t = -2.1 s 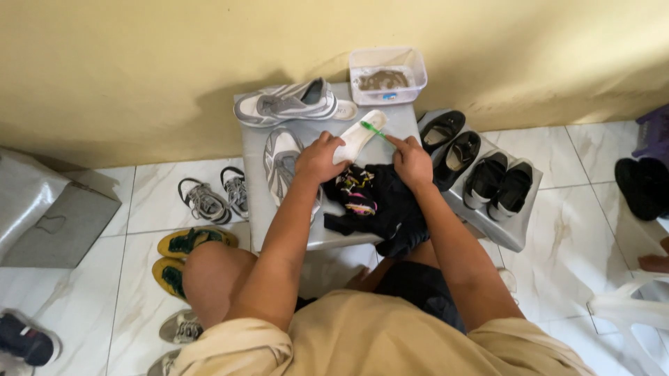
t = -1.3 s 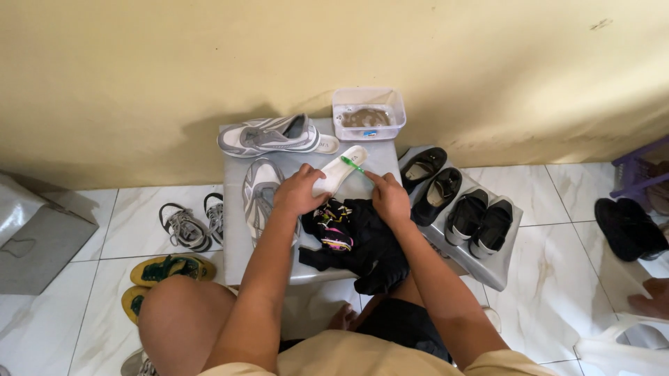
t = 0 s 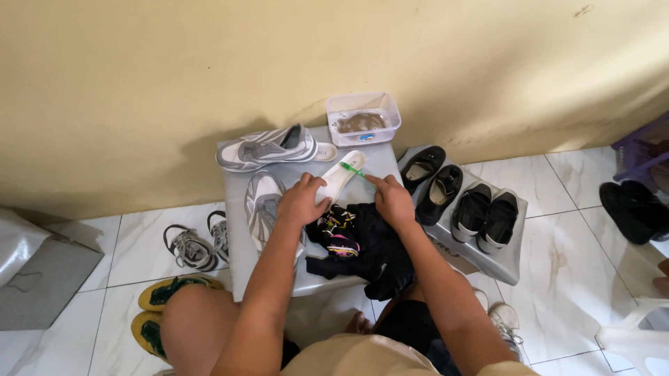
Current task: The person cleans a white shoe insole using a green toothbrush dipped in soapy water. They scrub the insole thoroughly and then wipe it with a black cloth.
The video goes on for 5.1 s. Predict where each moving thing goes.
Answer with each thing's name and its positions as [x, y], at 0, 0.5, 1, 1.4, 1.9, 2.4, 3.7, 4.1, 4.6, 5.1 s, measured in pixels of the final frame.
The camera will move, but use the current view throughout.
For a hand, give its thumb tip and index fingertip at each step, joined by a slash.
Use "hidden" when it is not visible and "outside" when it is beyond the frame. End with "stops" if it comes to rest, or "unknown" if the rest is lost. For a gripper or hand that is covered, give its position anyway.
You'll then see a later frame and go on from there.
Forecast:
green toothbrush: [358, 172] [366, 172] [359, 177] [364, 176] [357, 178] [369, 170] [372, 169] [371, 171] [374, 169] [368, 175]
right hand: [381, 190]/[368, 178] [387, 190]/[376, 177] [380, 194]/[370, 181] [384, 190]/[375, 180] [379, 192]/[369, 181] [385, 190]/[379, 174] [385, 191]/[383, 173] [384, 191]/[382, 175] [386, 190]/[385, 174] [386, 189]/[381, 179]

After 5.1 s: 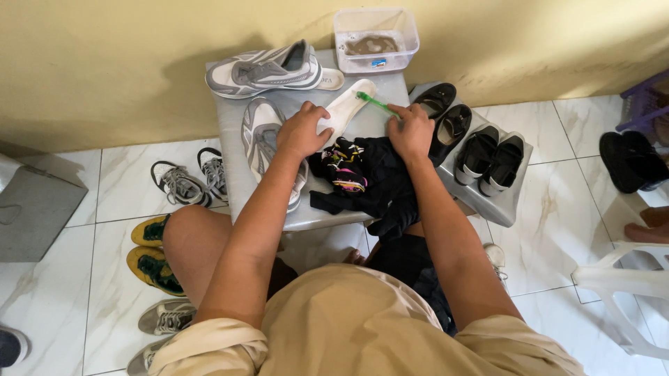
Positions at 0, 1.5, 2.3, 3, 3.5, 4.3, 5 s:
green toothbrush: [375, 102] [378, 99] [356, 114] [356, 113] [373, 103] stops
right hand: [394, 119]/[389, 107] [393, 119]/[389, 104] [378, 125]/[369, 114] [378, 124]/[369, 115] [389, 120]/[384, 107] stops

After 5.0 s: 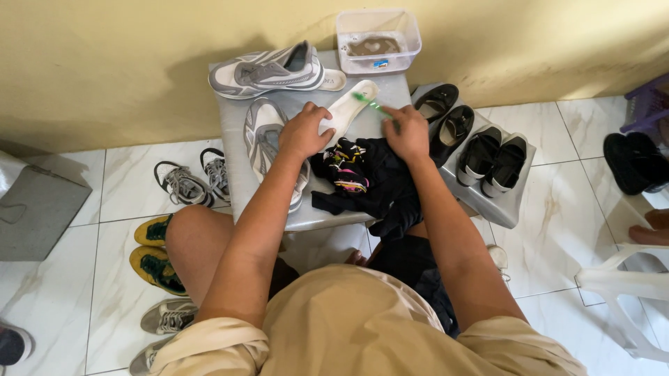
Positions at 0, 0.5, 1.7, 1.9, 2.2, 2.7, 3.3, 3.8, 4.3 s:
green toothbrush: [372, 103] [360, 112] [376, 102] [361, 112] [359, 113] [378, 102] [363, 111] [377, 103] [363, 112]

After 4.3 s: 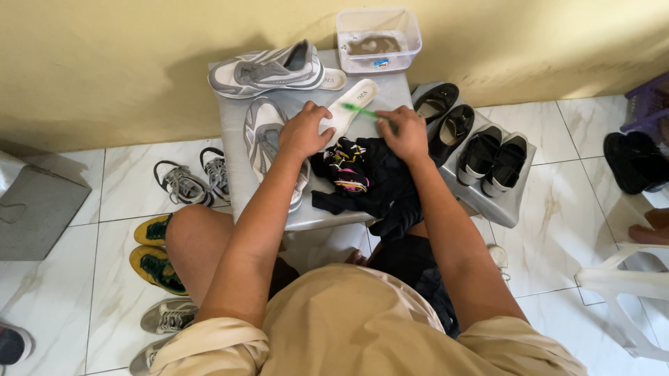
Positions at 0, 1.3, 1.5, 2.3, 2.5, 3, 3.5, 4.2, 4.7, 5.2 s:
green toothbrush: [363, 111] [359, 115] [374, 102] [361, 113] [377, 102] [362, 113] [378, 100] [380, 99] [359, 114] [377, 101]
right hand: [381, 119]/[377, 113] [376, 125]/[373, 117] [389, 118]/[386, 108] [379, 126]/[375, 116] [391, 118]/[388, 108] [378, 124]/[375, 114] [391, 118]/[389, 107] [394, 117]/[393, 105] [378, 125]/[372, 115] [394, 116]/[389, 106]

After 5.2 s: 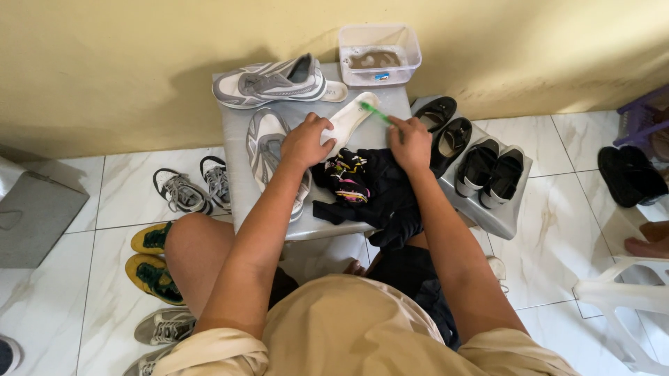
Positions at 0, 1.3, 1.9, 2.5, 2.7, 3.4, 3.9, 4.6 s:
green toothbrush: [377, 114] [368, 118] [361, 125] [369, 118] stops
right hand: [394, 128]/[389, 119] [392, 131]/[380, 120] [385, 136]/[376, 127] [392, 133]/[381, 121] [392, 134]/[379, 121] [394, 132]/[380, 121] [393, 131]/[385, 118] [386, 132]/[379, 123]

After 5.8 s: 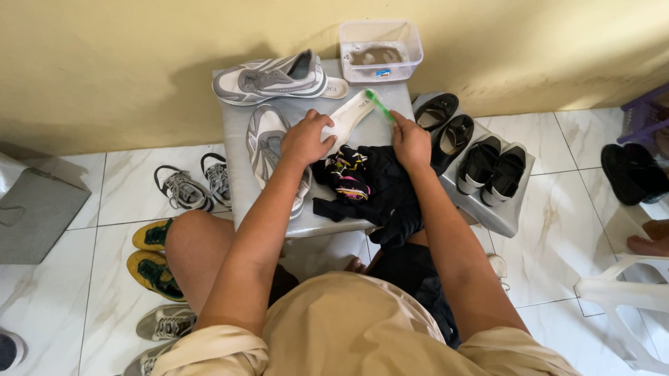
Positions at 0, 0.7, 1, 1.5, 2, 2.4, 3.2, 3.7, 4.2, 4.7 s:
green toothbrush: [380, 107] [371, 113] [362, 119] [382, 107] [369, 116] [373, 112] [377, 109] [371, 113] [380, 108] [370, 115]
right hand: [398, 126]/[390, 112] [388, 128]/[383, 119] [383, 132]/[377, 124] [398, 123]/[393, 113] [387, 130]/[380, 120] [391, 127]/[383, 116] [394, 128]/[387, 115] [391, 128]/[384, 119] [397, 126]/[390, 115] [390, 131]/[381, 121]

